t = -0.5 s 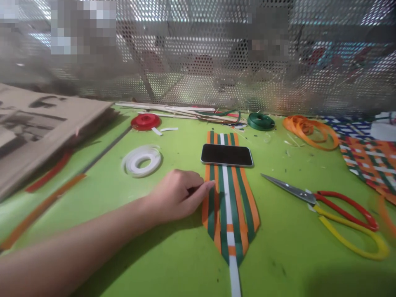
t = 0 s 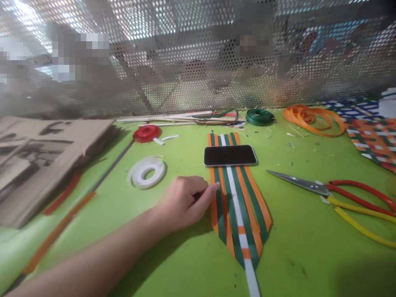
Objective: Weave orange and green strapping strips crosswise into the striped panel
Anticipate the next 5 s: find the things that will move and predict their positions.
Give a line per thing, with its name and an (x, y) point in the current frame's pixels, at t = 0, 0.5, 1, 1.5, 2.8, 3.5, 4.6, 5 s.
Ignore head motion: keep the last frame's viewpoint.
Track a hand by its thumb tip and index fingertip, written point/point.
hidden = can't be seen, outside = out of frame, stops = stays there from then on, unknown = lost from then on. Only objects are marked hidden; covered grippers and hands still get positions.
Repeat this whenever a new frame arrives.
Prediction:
left hand: (213, 184)/(193, 202) (215, 189)/(198, 207) (217, 192)/(200, 209) (215, 190)/(199, 207) (218, 193)/(204, 209) (213, 183)/(197, 201) stops

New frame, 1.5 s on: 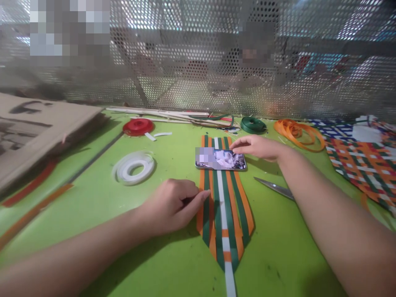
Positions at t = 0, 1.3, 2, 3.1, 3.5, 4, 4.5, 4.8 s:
long green strapping strip: hidden hidden hidden (262, 123) (263, 128) (285, 128) (278, 156) (257, 192)
left hand: (206, 195)/(187, 211) (208, 197)/(192, 213) (203, 188)/(186, 205) (205, 191)/(186, 207) (205, 191)/(186, 207) (203, 188)/(186, 206) (200, 178)/(194, 193) (199, 176)/(199, 161)
right hand: (231, 152)/(229, 152) (286, 143)/(286, 139) (285, 142)/(287, 137) (259, 144)/(258, 137) (265, 139)/(267, 134) (283, 127)/(289, 126) (266, 116)/(264, 120) (240, 145)/(229, 145)

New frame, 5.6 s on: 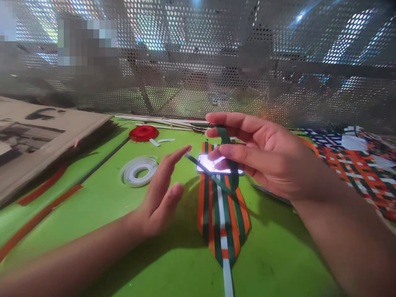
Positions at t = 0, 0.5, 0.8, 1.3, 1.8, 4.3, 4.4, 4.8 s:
long green strapping strip: (233, 169) (184, 181) (201, 169) (195, 153) (189, 159) (327, 62) (297, 82) (256, 156)
left hand: (182, 184)/(191, 147) (208, 214)/(183, 143) (199, 194)/(193, 160) (193, 176)/(203, 166) (197, 178)/(207, 174) (298, 140)/(307, 124) (286, 142)/(296, 133) (227, 158)/(230, 155)
right hand: (218, 149)/(208, 119) (182, 194)/(167, 160) (205, 161)/(192, 144) (227, 136)/(209, 115) (202, 162)/(187, 145) unknown

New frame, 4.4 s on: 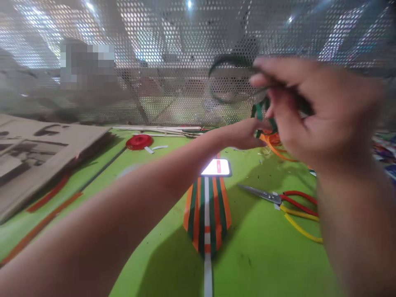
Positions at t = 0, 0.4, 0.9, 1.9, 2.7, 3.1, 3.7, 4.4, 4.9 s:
long green strapping strip: (260, 91) (238, 158) (249, 160) (249, 162) (234, 170) (241, 162) (243, 160) (231, 173) (238, 161)
left hand: (265, 142)/(274, 134) (208, 161)/(214, 158) (208, 176)/(204, 158) (210, 181)/(207, 157) (218, 177)/(219, 168) (202, 180)/(196, 159) (202, 180)/(198, 161) (211, 178)/(213, 181) (189, 168)/(191, 167)
right hand: (271, 104)/(245, 86) (229, 147)/(222, 146) (255, 155)/(252, 152) (253, 159)/(252, 157) (241, 176)/(234, 171) (244, 169)/(245, 168) (244, 169)/(246, 170) (237, 178)/(232, 177) (254, 162)/(245, 159)

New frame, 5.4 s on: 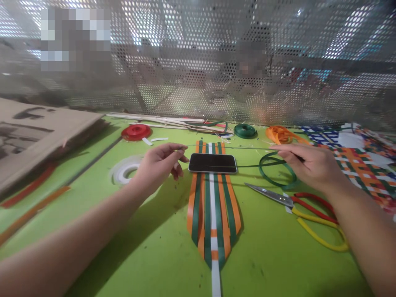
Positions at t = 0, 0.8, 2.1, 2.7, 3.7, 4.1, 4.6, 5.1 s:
long green strapping strip: (260, 161) (250, 151) (249, 146) (248, 148) (247, 142) (253, 154) (193, 174) (212, 177)
left hand: (186, 152)/(186, 150) (169, 141)/(171, 129) (159, 136)/(159, 137) (151, 131)/(150, 133) (162, 139)/(161, 137) (170, 148)/(169, 148) (172, 148)/(172, 147) (181, 148)/(181, 147)
right hand: (281, 153)/(271, 151) (283, 156)/(278, 160) (297, 148)/(292, 146) (288, 152)/(284, 152) (291, 150)/(288, 149) (291, 151)/(288, 146) (270, 159)/(266, 152) (200, 224)/(197, 184)

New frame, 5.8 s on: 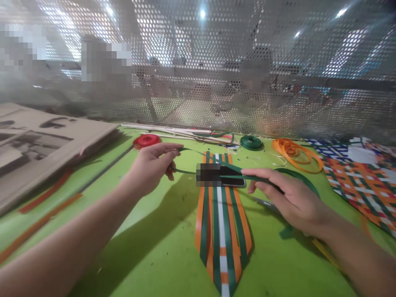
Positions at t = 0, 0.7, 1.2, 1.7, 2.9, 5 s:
long green strapping strip: (229, 173) (234, 165) (232, 170) (233, 169) (232, 167) (232, 166)
left hand: (180, 154)/(182, 150) (188, 168)/(191, 163) (187, 161)/(182, 163) (185, 161)/(179, 163) (184, 164)/(176, 165) (178, 163)/(167, 169)
right hand: (258, 185)/(243, 173) (272, 170)/(261, 169) (276, 180)/(267, 177) (275, 176)/(273, 178) (282, 173)/(277, 173) (276, 173)/(279, 175)

